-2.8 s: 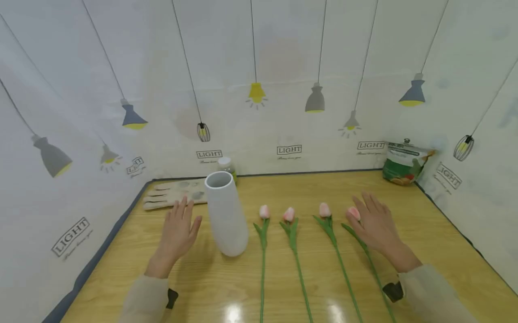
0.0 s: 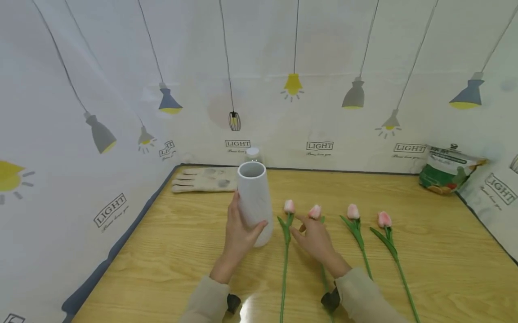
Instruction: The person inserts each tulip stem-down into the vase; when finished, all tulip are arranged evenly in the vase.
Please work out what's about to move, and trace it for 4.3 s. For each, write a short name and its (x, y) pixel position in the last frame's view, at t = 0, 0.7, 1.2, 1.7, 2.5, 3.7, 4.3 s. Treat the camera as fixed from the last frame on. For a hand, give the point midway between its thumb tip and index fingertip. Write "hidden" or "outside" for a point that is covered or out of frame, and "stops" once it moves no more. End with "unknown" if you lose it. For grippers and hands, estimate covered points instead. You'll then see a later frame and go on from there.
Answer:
pink tulip with green stem: (287, 242) (287, 241) (286, 240) (289, 240) (290, 241) (301, 202) (310, 183)
right hand: (291, 220) (287, 229) (287, 238) (286, 236) (287, 235) (299, 196) (308, 177)

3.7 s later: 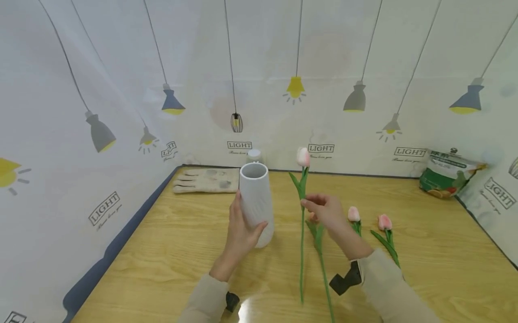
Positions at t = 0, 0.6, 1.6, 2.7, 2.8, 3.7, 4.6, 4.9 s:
pink tulip with green stem: (303, 203) (312, 184) (316, 137) (325, 83) (322, 84) (299, 116) (265, 160) (262, 164)
right hand: (301, 198) (311, 179) (314, 132) (329, 76) (327, 78) (301, 114) (267, 164) (264, 169)

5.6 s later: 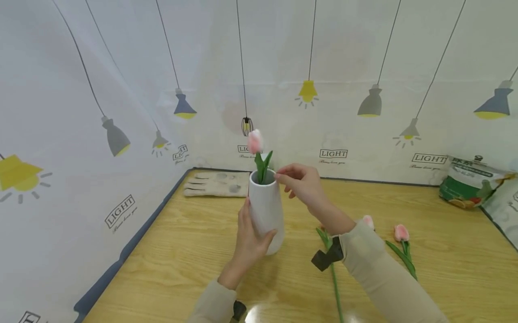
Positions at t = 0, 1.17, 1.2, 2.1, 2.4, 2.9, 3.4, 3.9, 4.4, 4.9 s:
pink tulip with green stem: (333, 266) (333, 266) (333, 266) (331, 257) (332, 256) (332, 256) (332, 255) (326, 239) (328, 219) (331, 189)
right hand: (276, 174) (339, 220) (338, 221) (325, 243) (326, 244) (326, 252) (327, 252) (322, 233) (321, 214) (323, 186)

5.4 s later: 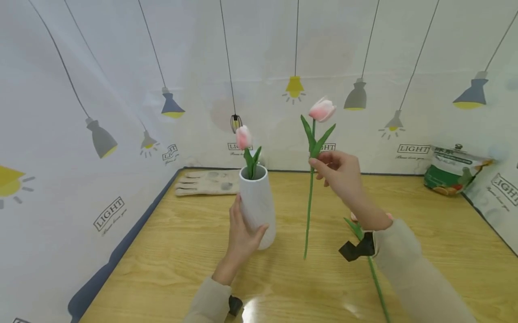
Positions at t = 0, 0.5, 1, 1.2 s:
pink tulip with green stem: (312, 162) (333, 114) (331, 98) (329, 85)
right hand: (311, 160) (328, 116) (329, 99) (327, 85)

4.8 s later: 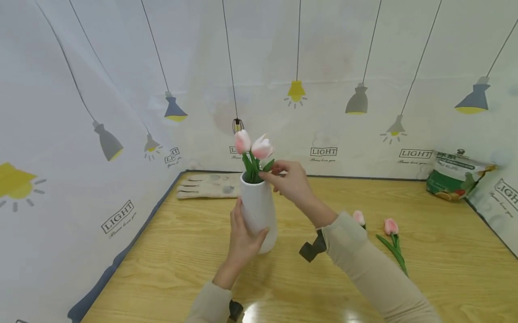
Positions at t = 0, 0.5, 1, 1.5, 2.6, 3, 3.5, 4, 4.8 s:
pink tulip with green stem: (359, 219) (359, 219) (359, 219) (359, 219) (366, 250) (364, 249) (364, 247) (365, 236) (350, 191)
right hand: (264, 173) (292, 175) (350, 185) (372, 212) (361, 245) (360, 246) (360, 243) (360, 231) (346, 185)

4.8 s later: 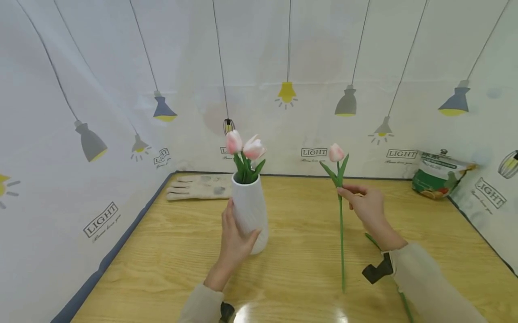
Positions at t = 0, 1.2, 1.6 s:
pink tulip with green stem: (340, 190) (305, 107) (302, 88)
right hand: (336, 185) (304, 107) (304, 87)

